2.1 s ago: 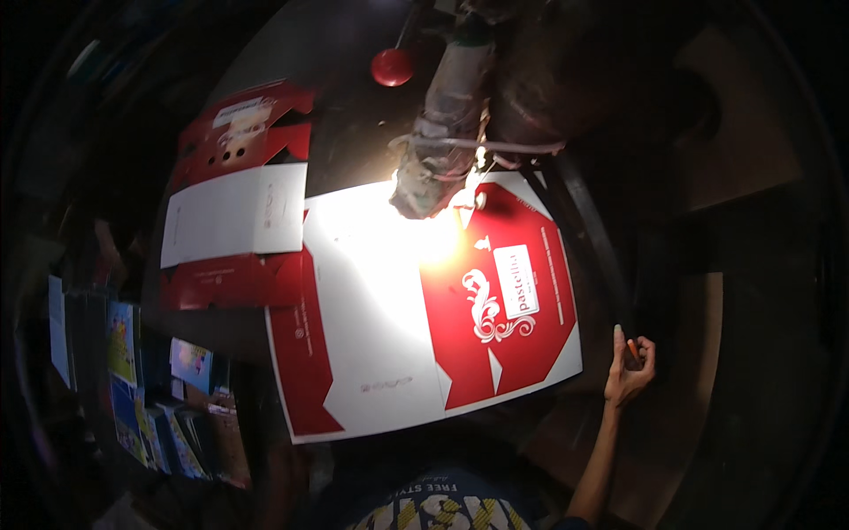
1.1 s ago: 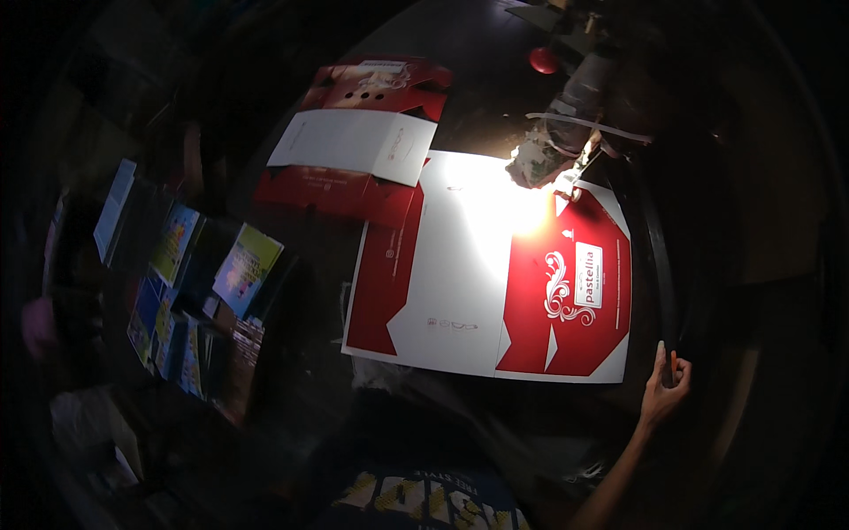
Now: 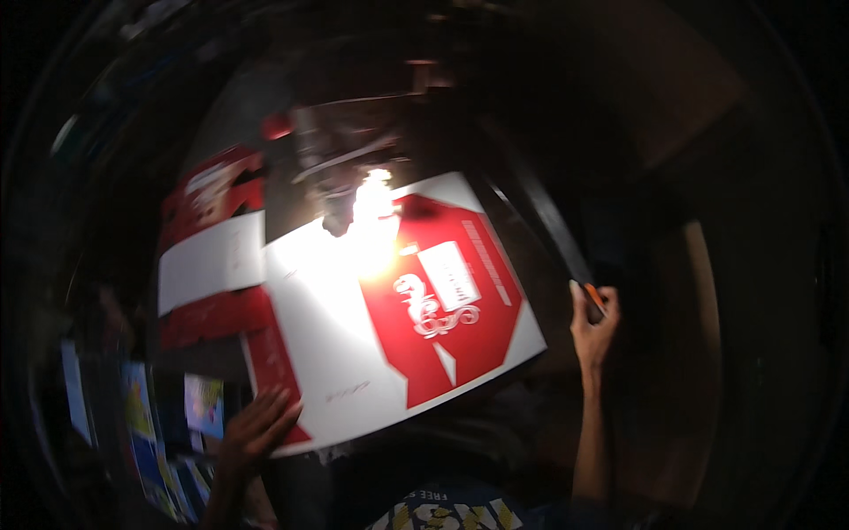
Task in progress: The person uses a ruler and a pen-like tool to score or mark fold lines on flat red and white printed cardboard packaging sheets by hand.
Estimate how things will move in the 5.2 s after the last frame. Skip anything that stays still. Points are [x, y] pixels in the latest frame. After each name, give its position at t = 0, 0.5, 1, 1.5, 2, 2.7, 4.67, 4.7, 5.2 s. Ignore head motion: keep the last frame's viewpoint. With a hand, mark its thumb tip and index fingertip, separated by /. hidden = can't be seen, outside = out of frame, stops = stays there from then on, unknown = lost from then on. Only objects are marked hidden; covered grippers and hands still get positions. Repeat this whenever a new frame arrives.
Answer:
uncut red and white printed cardboard sheet: [378, 318] [374, 277] [393, 291] [399, 327] [397, 330] [395, 320] [386, 315] [389, 315] [399, 315]
long steel ruler: [550, 219] [540, 205] [518, 219] [537, 226] [466, 323] [449, 324] [449, 338] [452, 339] [463, 339]
orange and white striped pen: [594, 297] [584, 291] [592, 306] [651, 303] [596, 296] [568, 336] [500, 269] [503, 269] [521, 271]
left hand: [292, 431]/[298, 405] [421, 414]/[438, 383] [401, 342]/[354, 286] [372, 328]/[342, 268] [381, 326]/[391, 303] [380, 332]/[389, 314] [350, 343]/[359, 321] [349, 343]/[358, 322] [356, 340]/[367, 322]
right hand: [574, 289]/[589, 297] [566, 287]/[583, 285] [574, 312]/[585, 307] [632, 294]/[640, 305] [562, 304]/[584, 287] [531, 325]/[539, 303] [480, 293]/[485, 278] [476, 296]/[481, 280] [482, 301]/[499, 280]

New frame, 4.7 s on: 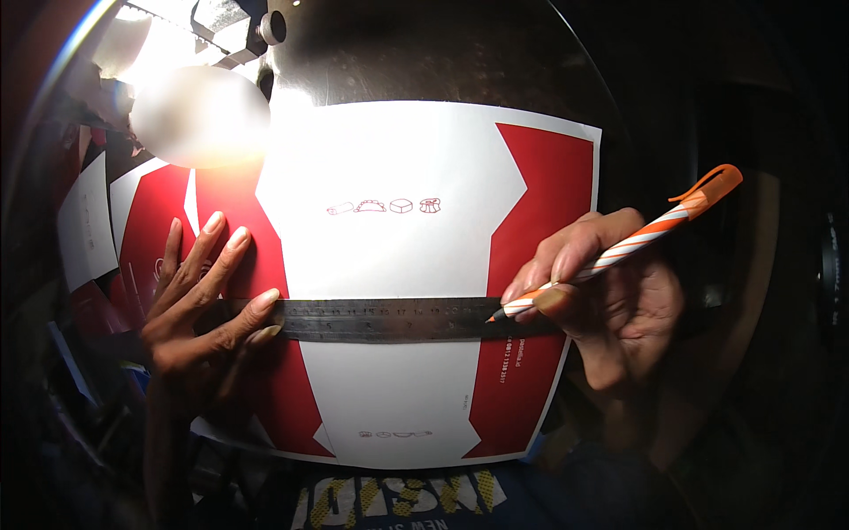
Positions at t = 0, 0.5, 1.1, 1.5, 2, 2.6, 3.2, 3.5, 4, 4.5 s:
uncut red and white printed cardboard sheet: [332, 281] [349, 281] [354, 282] [353, 282] [351, 282] [349, 283] [348, 289] [348, 289] [333, 290] [333, 293]
long steel ruler: [458, 318] [476, 316] [483, 316] [487, 314] [492, 311] [498, 308] [550, 299] [555, 285] [548, 278] [534, 307]
orange and white striped pen: [618, 250] [646, 261] [650, 276] [651, 290] [655, 285] [666, 226] [800, 285] [780, 280] [780, 278] [790, 329]
left hand: [268, 328]/[274, 295] [279, 320]/[291, 291] [280, 322]/[292, 292] unknown
right hand: [534, 298]/[554, 255] [541, 296]/[591, 260] [534, 304]/[585, 271] [525, 307]/[580, 283] [527, 303]/[581, 281] [605, 266]/[634, 220] [779, 262]/[778, 241] [766, 245]/[766, 248] [763, 250]/[760, 246] [771, 289]/[775, 273]

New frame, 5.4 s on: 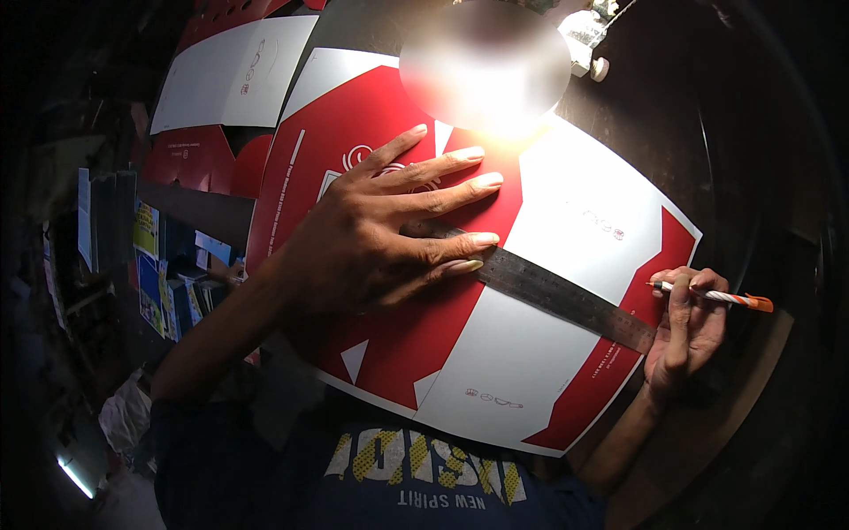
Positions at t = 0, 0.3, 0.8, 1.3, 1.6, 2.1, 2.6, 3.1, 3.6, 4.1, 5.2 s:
uncut red and white printed cardboard sheet: [480, 258] [482, 255] [484, 252] [482, 254] [490, 258] [493, 259] [486, 256] [488, 256] [471, 259] [479, 237] [527, 208]
long steel ruler: [597, 315] [601, 317] [606, 319] [601, 317] [603, 317] [584, 324] [570, 327] [572, 325] [576, 329] [558, 308] [573, 336]
orange and white striped pen: [711, 294] [711, 296] [711, 294] [709, 295] [710, 295] [700, 313] [699, 323] [697, 333] [735, 347] [671, 390] [677, 427]
left hand: [453, 269]/[480, 250] [455, 269]/[492, 250] [458, 271]/[491, 251] [454, 268]/[481, 250] [448, 260]/[481, 245] [425, 258]/[458, 239] [419, 264]/[446, 242] [423, 263]/[450, 241] [406, 295]/[431, 257] [391, 250]/[362, 131] [459, 313]/[498, 285]
right hand: [678, 284]/[693, 277] [677, 288]/[692, 279] [673, 285]/[688, 276] [668, 286]/[684, 279] [672, 289]/[685, 278] [632, 315]/[651, 306] [622, 315]/[656, 309] [617, 315]/[654, 311] [713, 344]/[711, 344] [664, 362]/[684, 359] [654, 380]/[682, 361]

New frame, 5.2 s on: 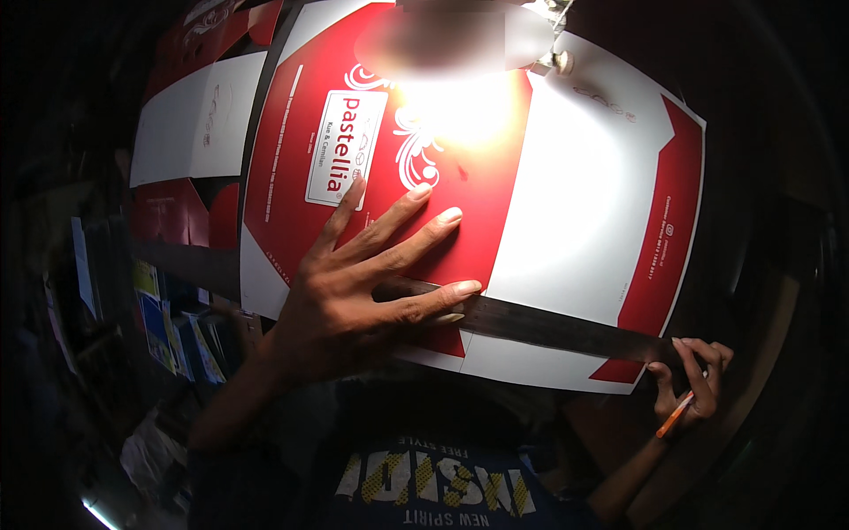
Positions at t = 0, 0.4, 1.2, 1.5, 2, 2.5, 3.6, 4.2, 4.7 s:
orange and white striped pen: [681, 409] [681, 412] [683, 414] [713, 411] [695, 334] [699, 317] [693, 339] stops
left hand: [439, 323]/[470, 292] [447, 331]/[474, 293] [448, 330]/[480, 291] [449, 329]/[476, 293] [402, 305]/[427, 279] [408, 297]/[426, 265] [405, 311]/[427, 277] [404, 310]/[427, 276] [409, 298]/[428, 269]
right hand: [652, 364]/[679, 341] [658, 365]/[681, 345] [662, 366]/[681, 346] [692, 373]/[717, 344] [628, 334]/[649, 320] [621, 324]/[650, 315] [606, 336]/[641, 330] [607, 333]/[644, 325] [609, 324]/[642, 317]

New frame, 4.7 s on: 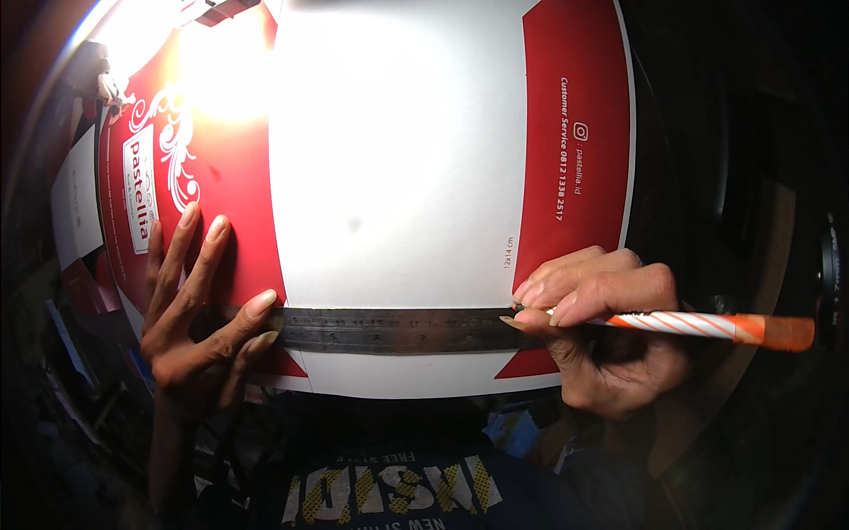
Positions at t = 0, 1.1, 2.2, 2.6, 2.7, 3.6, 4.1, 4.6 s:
uncut red and white printed cardboard sheet: [329, 192] [313, 213] [252, 297] [239, 282] [234, 278] [225, 248] [242, 243] hidden
long steel ruler: [460, 330] [516, 51] [463, 198] [319, 215] [316, 214] [309, 208] [315, 229] [326, 235]
orange and white striped pen: [666, 322] [638, 305] [585, 457] [517, 456] [518, 459] [520, 469] [511, 471] [505, 471]
left hand: [264, 328]/[270, 292] [249, 313]/[212, 229] [272, 270]/[179, 152] [319, 242]/[186, 98] [317, 244]/[183, 100] [320, 250]/[187, 100] [326, 262]/[188, 93] unknown
right hand: [516, 319]/[563, 308] [613, 267]/[634, 235] [537, 393]/[577, 366] [489, 389]/[516, 369] [488, 389]/[516, 364] [473, 403]/[500, 371] [464, 412]/[501, 376] [458, 418]/[501, 381]

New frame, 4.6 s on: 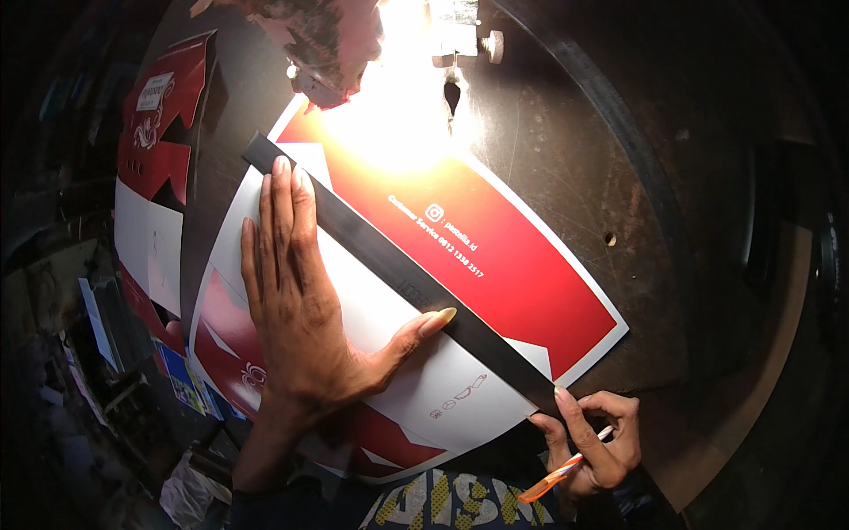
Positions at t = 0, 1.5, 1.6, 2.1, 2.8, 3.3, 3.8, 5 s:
uncut red and white printed cardboard sheet: hidden hidden hidden [365, 301] [370, 303] [343, 304] hidden [334, 294]
long steel ruler: [418, 289] [429, 268] [428, 269] [418, 282] [419, 287] [412, 280] hidden [407, 269]
orange and white striped pen: [566, 465] [574, 457] [573, 454] [568, 456] [569, 460] [699, 361] [482, 146] [677, 265]
right hand: [528, 427]/[561, 393] [542, 419]/[565, 389] [542, 418]/[564, 390] [534, 422]/[561, 387] [529, 429]/[561, 393] [753, 377]/[671, 332] [406, 186]/[400, 165] [601, 265]/[626, 235]

